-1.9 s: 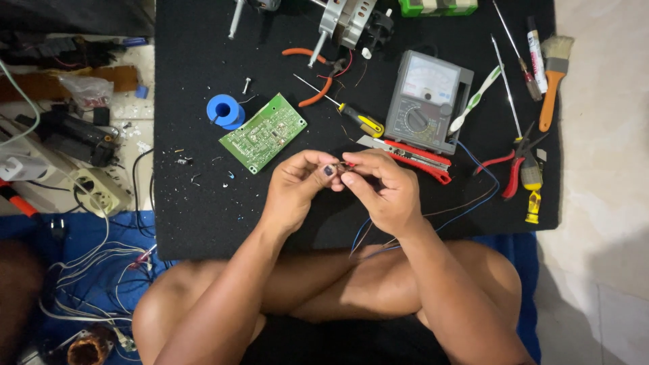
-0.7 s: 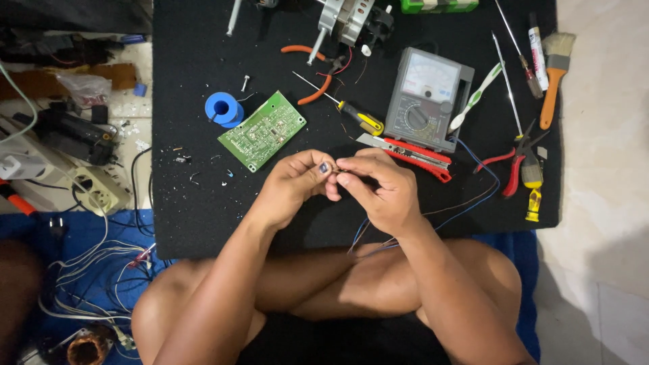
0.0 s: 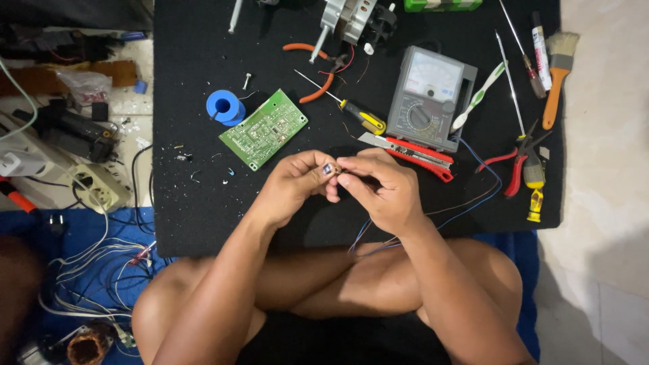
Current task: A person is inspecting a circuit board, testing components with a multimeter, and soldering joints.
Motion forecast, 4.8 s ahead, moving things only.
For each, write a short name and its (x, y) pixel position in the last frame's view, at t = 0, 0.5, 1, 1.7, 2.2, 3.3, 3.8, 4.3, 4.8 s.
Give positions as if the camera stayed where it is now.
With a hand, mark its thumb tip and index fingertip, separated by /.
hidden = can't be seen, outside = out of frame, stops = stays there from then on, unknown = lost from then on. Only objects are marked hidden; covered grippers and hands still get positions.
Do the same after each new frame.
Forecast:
left hand: (332, 165)/(337, 169) (328, 158)/(331, 153) (333, 164)/(333, 156) (334, 166)/(335, 158) (334, 166)/(335, 158) (327, 159)/(333, 156) (328, 162)/(333, 162) stops

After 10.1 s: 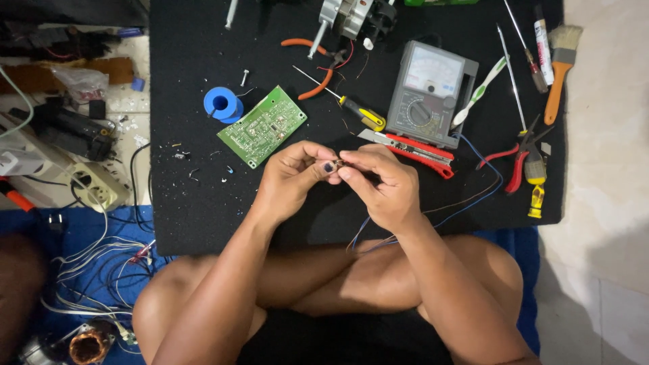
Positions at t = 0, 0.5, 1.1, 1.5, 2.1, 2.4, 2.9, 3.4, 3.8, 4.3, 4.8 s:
left hand: (333, 165)/(334, 154) (333, 164)/(334, 155) (333, 163)/(334, 154) (333, 163)/(334, 154) (334, 163)/(334, 153) (333, 163)/(334, 153) (328, 161)/(334, 160) (330, 164)/(336, 167) (330, 164)/(336, 169) (331, 165)/(337, 170) (328, 161)/(334, 164)

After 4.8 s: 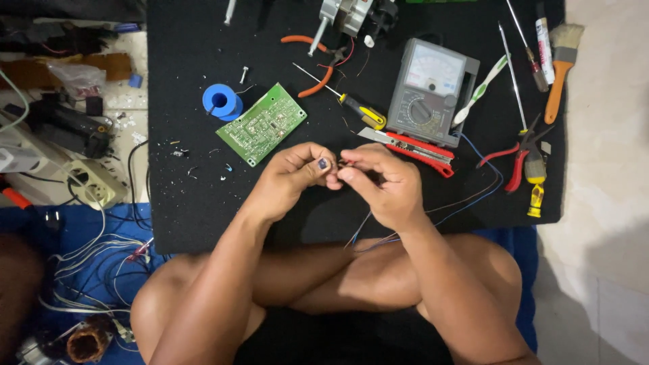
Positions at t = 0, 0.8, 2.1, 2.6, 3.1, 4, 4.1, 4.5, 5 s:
red multimeter probe: (357, 165) (356, 165) hidden hidden hidden (363, 159) (373, 151) (375, 156) (355, 166)
black multimeter probe: (371, 176) (370, 175) (371, 176) (371, 175) (372, 175) (378, 171) (387, 166) (389, 174) (364, 196)
left hand: (329, 159)/(334, 163) (331, 163)/(332, 154) (334, 166)/(335, 158) (334, 165)/(336, 155) (332, 165)/(334, 154) (327, 164)/(327, 155) (322, 160)/(327, 152) (321, 158)/(326, 158) (345, 196)/(356, 191)
right hand: (345, 173)/(345, 157) (342, 168)/(342, 154) (345, 169)/(344, 155) (344, 169)/(344, 156) (345, 169)/(344, 156) (352, 165)/(354, 146) (360, 158)/(364, 140) (358, 167)/(364, 145) (373, 197)/(354, 149)

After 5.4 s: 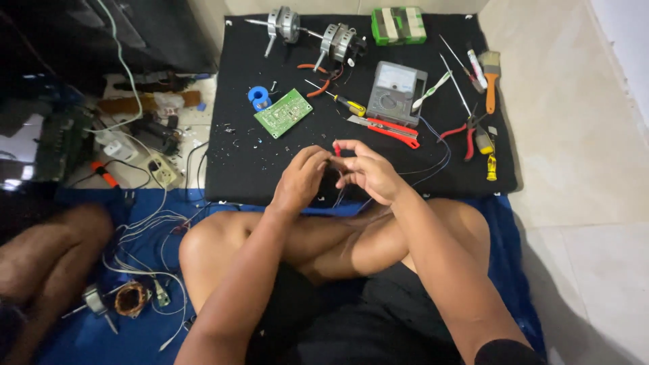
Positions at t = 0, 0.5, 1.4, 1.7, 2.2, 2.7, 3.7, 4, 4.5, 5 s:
red multimeter probe: (338, 151) (362, 171) (342, 143) (355, 133) (359, 144) (360, 142) (355, 140) stops
black multimeter probe: (340, 172) (282, 159) (294, 131) (297, 132) (311, 139) (314, 145) stops
left hand: (325, 162)/(329, 153) (293, 158)/(291, 153) (307, 125)/(303, 124) (311, 128)/(306, 126) (324, 136)/(320, 131) stops
right hand: (350, 163)/(337, 142) (357, 147)/(355, 140) (328, 143)/(330, 140) (353, 130)/(342, 118) (348, 149)/(351, 127) (348, 143)/(348, 141) (345, 140)/(344, 139) stops

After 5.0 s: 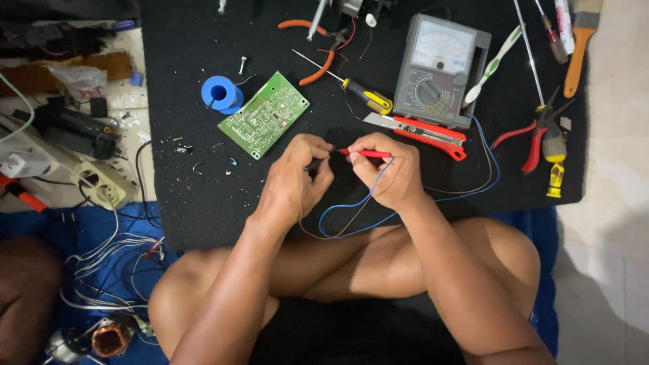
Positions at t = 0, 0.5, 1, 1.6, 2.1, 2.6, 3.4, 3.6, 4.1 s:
red multimeter probe: (366, 153) (366, 155) (366, 155) (375, 155) (371, 176) (360, 182) (330, 257) (309, 257) (287, 256)
black multimeter probe: (311, 170) (312, 171) (312, 170) (307, 167) (300, 198) (335, 215) (340, 284) (322, 269) (331, 242)
left hand: (328, 161)/(324, 154) (330, 161)/(323, 156) (328, 162)/(324, 157) (321, 164)/(319, 161) (326, 191)/(333, 193) (321, 222)/(332, 215) (267, 177)/(265, 179) (264, 181)/(264, 181) (249, 147)/(244, 148)
right hand: (352, 152)/(351, 153) (352, 154)/(351, 155) (350, 153)/(350, 155) (359, 153)/(358, 153) (360, 171)/(358, 160) (346, 186)/(344, 172) (340, 257)/(323, 256) (346, 252)/(328, 258) (335, 198)/(329, 192)

